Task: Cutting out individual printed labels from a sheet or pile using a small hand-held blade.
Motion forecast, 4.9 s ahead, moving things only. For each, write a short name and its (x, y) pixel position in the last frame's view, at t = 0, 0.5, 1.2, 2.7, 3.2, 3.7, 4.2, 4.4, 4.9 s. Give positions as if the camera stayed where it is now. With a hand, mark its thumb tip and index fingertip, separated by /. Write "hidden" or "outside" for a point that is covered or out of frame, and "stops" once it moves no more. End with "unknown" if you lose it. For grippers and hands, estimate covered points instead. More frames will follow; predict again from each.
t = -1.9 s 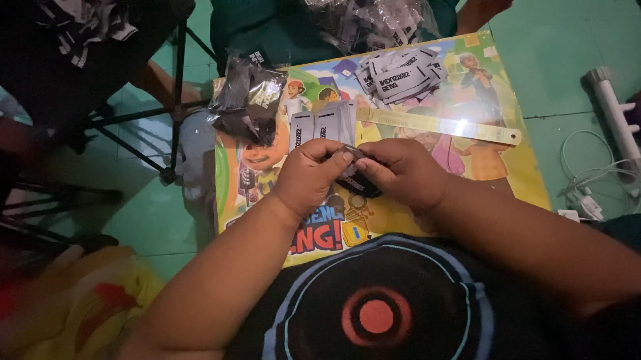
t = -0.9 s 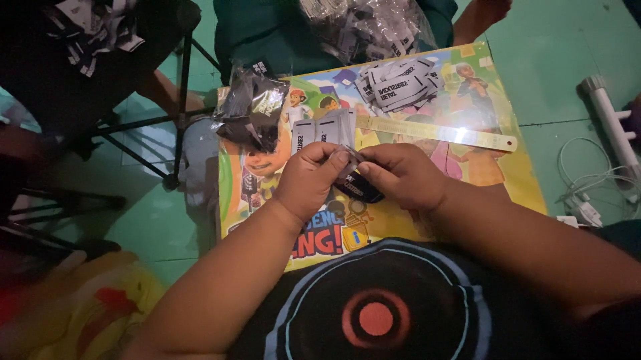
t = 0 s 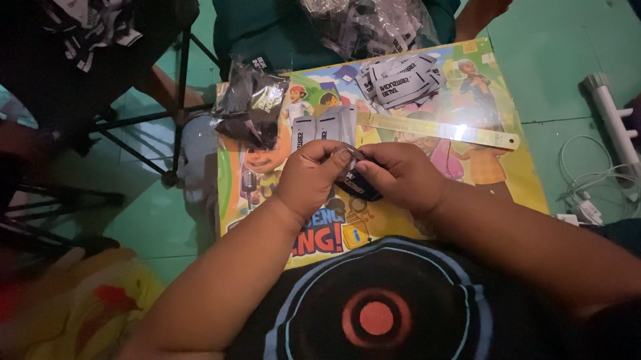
small dark hand-held blade: (360, 154) (375, 126) (377, 134) (414, 97) (410, 117) (380, 150) (379, 139) (379, 138) (374, 143)
black and grey printed label: (356, 181) (359, 183) (358, 182) (367, 194) (363, 168) (335, 137) (348, 164) stops
left hand: (348, 150)/(351, 152) (346, 147)/(350, 148) (342, 143)/(345, 146) (366, 211)/(372, 175) (354, 161)/(350, 177) (332, 132)/(340, 151) (348, 156)/(348, 168) (350, 161)/(353, 165) (350, 161)/(352, 173)
right hand: (361, 160)/(351, 158) (383, 138)/(367, 142) (370, 151)/(363, 148) (406, 100)/(401, 101) (399, 123)/(396, 121) (370, 156)/(361, 144) (372, 147)/(365, 147) (372, 148)/(365, 151) (370, 150)/(362, 155)

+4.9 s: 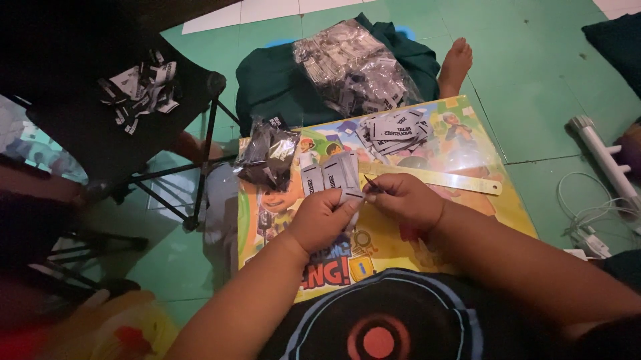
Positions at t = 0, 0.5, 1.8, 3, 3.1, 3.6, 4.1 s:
small dark hand-held blade: (374, 185) (367, 190) (381, 174) (379, 183) (376, 188) (364, 193) (363, 196)
black and grey printed label: (352, 203) (339, 192) (355, 183) (355, 198) (349, 205) stops
left hand: (352, 201)/(355, 212) (320, 183)/(329, 195) (334, 178)/(343, 191) (352, 203)/(348, 194) (360, 208)/(358, 197) (341, 189)/(347, 192) (346, 190)/(351, 192)
right hand: (370, 191)/(363, 196) (369, 198)/(358, 196) (365, 193)/(365, 187) (368, 199)/(370, 197) (366, 198)/(364, 198) (371, 198)/(358, 199) (361, 201)/(352, 201)

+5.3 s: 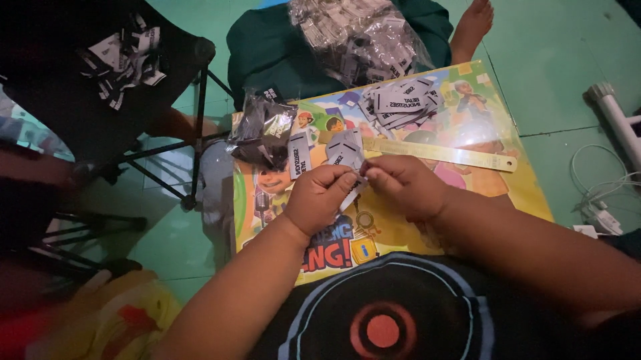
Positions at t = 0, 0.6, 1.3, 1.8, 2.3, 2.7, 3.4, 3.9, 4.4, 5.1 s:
small dark hand-held blade: (365, 172) (363, 176) (362, 175) (363, 175) (362, 174) (363, 171) (383, 180) (383, 179) (376, 185) (379, 186)
black and grey printed label: (353, 190) (350, 193) (350, 192) (350, 193) (350, 193) (351, 193) (360, 189) (361, 194) (352, 200) (367, 205)
left hand: (352, 170)/(357, 173) (349, 170)/(355, 170) (350, 170)/(355, 171) (351, 170)/(354, 171) (351, 171)/(357, 171) (352, 171)/(358, 170) (358, 176)/(359, 171) (358, 176)/(356, 179) (351, 173)/(354, 170) (359, 188)/(360, 179)
right hand: (370, 168)/(361, 172) (364, 179)/(356, 183) (364, 179)/(355, 182) (365, 178)/(356, 182) (363, 178)/(354, 180) (368, 170)/(358, 176) (371, 183)/(372, 183) (372, 186)/(373, 185) (364, 199)/(364, 184) (371, 199)/(365, 190)

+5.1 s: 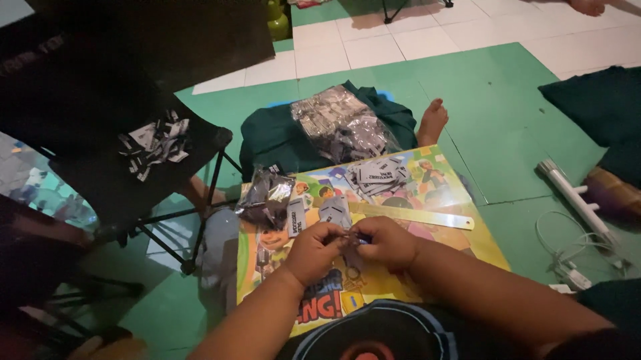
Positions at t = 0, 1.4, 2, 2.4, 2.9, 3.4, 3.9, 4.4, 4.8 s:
small dark hand-held blade: (362, 237) (406, 160) (370, 221) (373, 220) (371, 209) (374, 205) (364, 234) (363, 227) (365, 217)
black and grey printed label: (352, 251) (379, 170) stops
black and grey printed label: (296, 217) (296, 217) (311, 216) (344, 227) (349, 234) (342, 217) (346, 234) (347, 236) (346, 240)
left hand: (345, 238)/(346, 231) (334, 240)/(329, 227) (329, 233)/(327, 226) (325, 225)/(331, 221) (333, 228)/(335, 228) (314, 215)/(322, 223) (346, 234)/(343, 229) (349, 240)/(351, 226) (350, 240)/(347, 228)
right hand: (356, 249)/(351, 241) (394, 167)/(399, 165) (365, 224)/(365, 217) (361, 230)/(361, 213) (361, 220)/(358, 217) (363, 218)/(360, 216) (358, 244)/(353, 243) (360, 235)/(348, 222) (360, 230)/(353, 222)

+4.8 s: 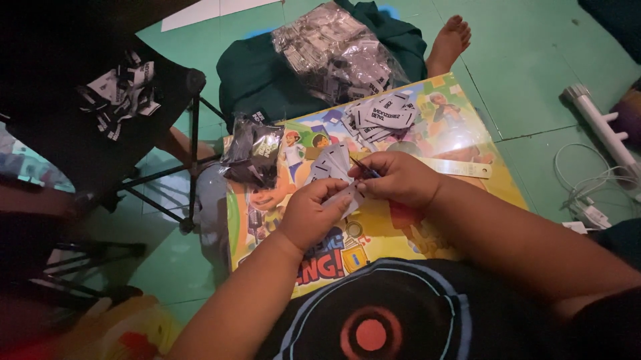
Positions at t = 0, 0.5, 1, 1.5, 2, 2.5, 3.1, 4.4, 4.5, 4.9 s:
small dark hand-held blade: (367, 169) (374, 157) (369, 153) (361, 179) (364, 182) (365, 178) (364, 188) (359, 171) (355, 171) (352, 174)
black and grey printed label: (346, 198) (345, 194) (346, 184) (357, 204) (346, 198) (341, 194) (356, 211) (338, 191) stops
left hand: (349, 198)/(346, 184) (345, 194)/(342, 182) (327, 181)/(328, 180) (341, 191)/(342, 191) (325, 179)/(329, 182) (321, 177)/(325, 178) (354, 207)/(348, 193) (329, 180)/(331, 181) stops
right hand: (361, 185)/(352, 175) (362, 177)/(358, 167) (367, 174)/(359, 170) (359, 190)/(358, 188) (361, 192)/(356, 193) (362, 189)/(360, 191) (359, 204)/(354, 194) (357, 183)/(355, 189) (360, 177)/(353, 185) (360, 177)/(349, 186)

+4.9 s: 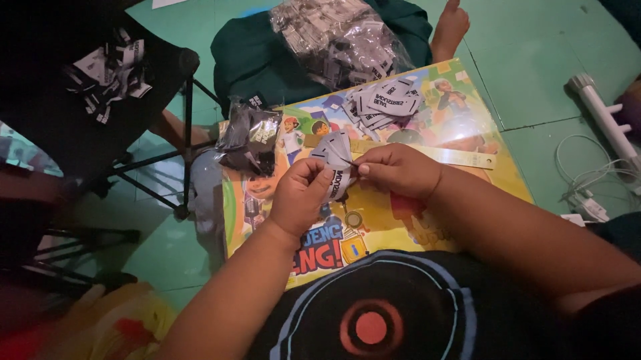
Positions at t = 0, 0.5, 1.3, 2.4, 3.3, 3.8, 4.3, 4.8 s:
small dark hand-held blade: (354, 164) (352, 170) (351, 177) (351, 177) (349, 173) (350, 177) (351, 178) (360, 178)
black and grey printed label: (339, 181) (342, 186) (343, 190) (344, 192) stops
left hand: (328, 170)/(331, 171) (335, 174)/(334, 173) (338, 179)/(339, 178) (341, 183)/(342, 181) stops
right hand: (362, 167)/(350, 176) (359, 173)/(351, 182) (357, 181)/(345, 180) (356, 183)/(343, 182) (356, 176)/(343, 177) (358, 182)/(350, 186) (354, 185)/(343, 186) (358, 188)/(352, 182)

